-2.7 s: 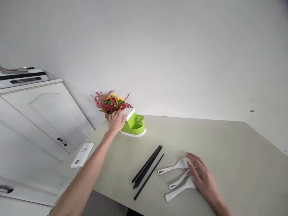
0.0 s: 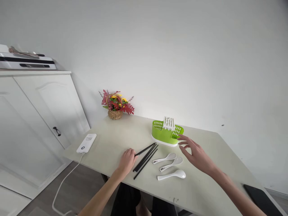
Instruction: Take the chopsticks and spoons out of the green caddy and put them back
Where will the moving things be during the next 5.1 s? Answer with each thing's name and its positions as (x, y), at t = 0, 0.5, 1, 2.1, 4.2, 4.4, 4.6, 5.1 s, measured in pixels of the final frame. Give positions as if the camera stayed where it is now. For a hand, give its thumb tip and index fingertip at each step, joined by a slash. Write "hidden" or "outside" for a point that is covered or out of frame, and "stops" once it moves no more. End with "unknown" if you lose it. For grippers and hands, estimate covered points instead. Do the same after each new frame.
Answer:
pair of black chopsticks: (144, 150) (144, 144) (145, 140) (147, 133) (164, 122) stops
pair of black chopsticks: (145, 158) (145, 158) (145, 158) (145, 158) (144, 149) (142, 147) (148, 145) (141, 147)
left hand: (137, 156)/(136, 157) (133, 152)/(134, 153) (139, 148)/(141, 151) (140, 154)/(139, 153) (136, 154)/(137, 156) (134, 155)/(134, 157) (140, 152)/(141, 154) (140, 153)/(142, 155)
right hand: (181, 146)/(178, 137) (169, 157)/(165, 150) (144, 132)/(145, 137) (152, 121)/(153, 125) unknown

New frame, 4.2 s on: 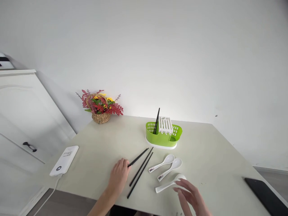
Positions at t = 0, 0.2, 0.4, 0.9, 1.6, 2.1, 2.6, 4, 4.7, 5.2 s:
pair of black chopsticks: (137, 158) (134, 156) (140, 155) (129, 166) (144, 114) (148, 124) (149, 126) stops
pair of black chopsticks: (141, 172) (141, 172) (141, 172) (141, 172) (141, 172) (141, 172) (141, 172) (124, 157) (126, 166) (124, 162)
left hand: (128, 166)/(129, 168) (126, 167)/(126, 170) (132, 165)/(134, 166) (131, 169)/(135, 169) (132, 170)/(133, 170) (131, 168)/(132, 175) (132, 167)/(132, 174) (123, 166)/(125, 171) (130, 170)/(136, 175) (132, 170)/(136, 168)

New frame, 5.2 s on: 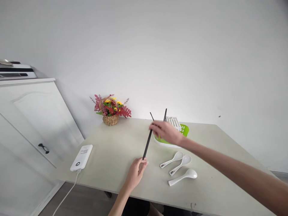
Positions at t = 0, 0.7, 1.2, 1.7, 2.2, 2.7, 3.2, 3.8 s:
pair of black chopsticks: (148, 143) (160, 104) (165, 107) (160, 117) stops
right hand: (151, 126)/(152, 133) (163, 98)/(163, 103) (169, 96)/(169, 102) (159, 108)/(161, 113) (158, 112)/(159, 114) (158, 115)/(155, 111) (188, 152)/(184, 153) (196, 178)/(189, 176)

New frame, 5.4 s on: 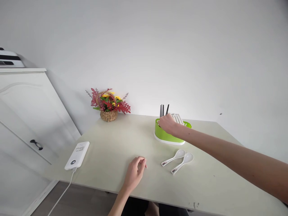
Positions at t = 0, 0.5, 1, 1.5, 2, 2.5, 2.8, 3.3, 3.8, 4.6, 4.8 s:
white spoon with label: (183, 163) (183, 163) (183, 163) (182, 164) (182, 162) (180, 166) (178, 163) (158, 130) (158, 125) (160, 124) (160, 124)

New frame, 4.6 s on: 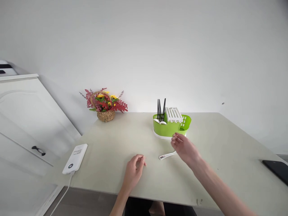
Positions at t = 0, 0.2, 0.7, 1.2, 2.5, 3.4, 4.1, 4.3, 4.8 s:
green utensil caddy: (171, 126) (171, 126) (171, 126) (171, 126) (171, 126) (171, 126) (172, 123) (173, 124) (186, 120)
white spoon with label: (171, 154) (171, 154) (166, 158) (190, 146) hidden (158, 112) stops
left hand: (145, 158)/(146, 162) (145, 158)/(146, 161) (151, 159)/(152, 160) (169, 147)/(168, 153) unknown
right hand: (176, 132)/(177, 134) (193, 138)/(192, 143) (168, 153)/(171, 159) (176, 149)/(171, 148) (198, 158)/(196, 160) (198, 157)/(196, 160) (181, 135)/(184, 123) (184, 134)/(184, 125) (198, 130)/(199, 122)

